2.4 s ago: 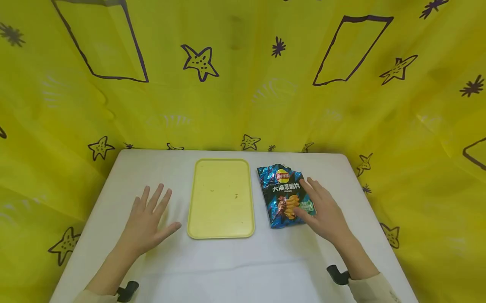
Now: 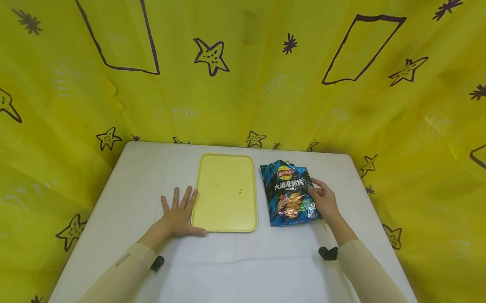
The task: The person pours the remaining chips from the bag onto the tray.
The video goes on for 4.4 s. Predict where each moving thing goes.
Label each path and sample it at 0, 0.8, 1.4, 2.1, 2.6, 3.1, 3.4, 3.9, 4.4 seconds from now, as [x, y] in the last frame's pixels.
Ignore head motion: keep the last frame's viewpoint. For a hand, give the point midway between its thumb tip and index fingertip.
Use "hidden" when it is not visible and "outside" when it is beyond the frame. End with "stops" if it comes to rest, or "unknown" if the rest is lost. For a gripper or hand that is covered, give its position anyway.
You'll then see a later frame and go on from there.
blue Lay's chip bag: [290, 194] [282, 188] [273, 187] [272, 187] [269, 188] [267, 188] [269, 187] [269, 181] [265, 181]
right hand: [315, 183] [308, 177] [297, 175] [288, 170] [280, 170] [273, 169] [270, 169] [269, 162] [263, 161]

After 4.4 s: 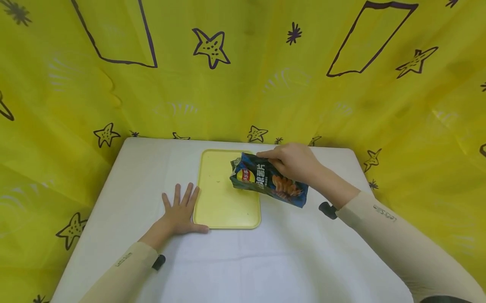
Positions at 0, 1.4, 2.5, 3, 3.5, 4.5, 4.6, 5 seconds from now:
right hand: [266, 158] [262, 153] [254, 159] stops

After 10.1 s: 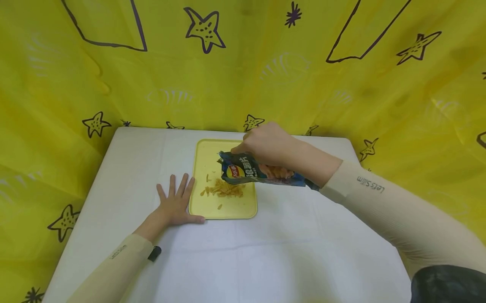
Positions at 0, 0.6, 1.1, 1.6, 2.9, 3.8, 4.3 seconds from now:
blue Lay's chip bag: [259, 170] [260, 170] [258, 169] [257, 170] [260, 165] [278, 179] [291, 171]
right hand: [247, 151] [246, 152] [244, 150] [242, 152] [252, 145] [311, 173] [320, 174]

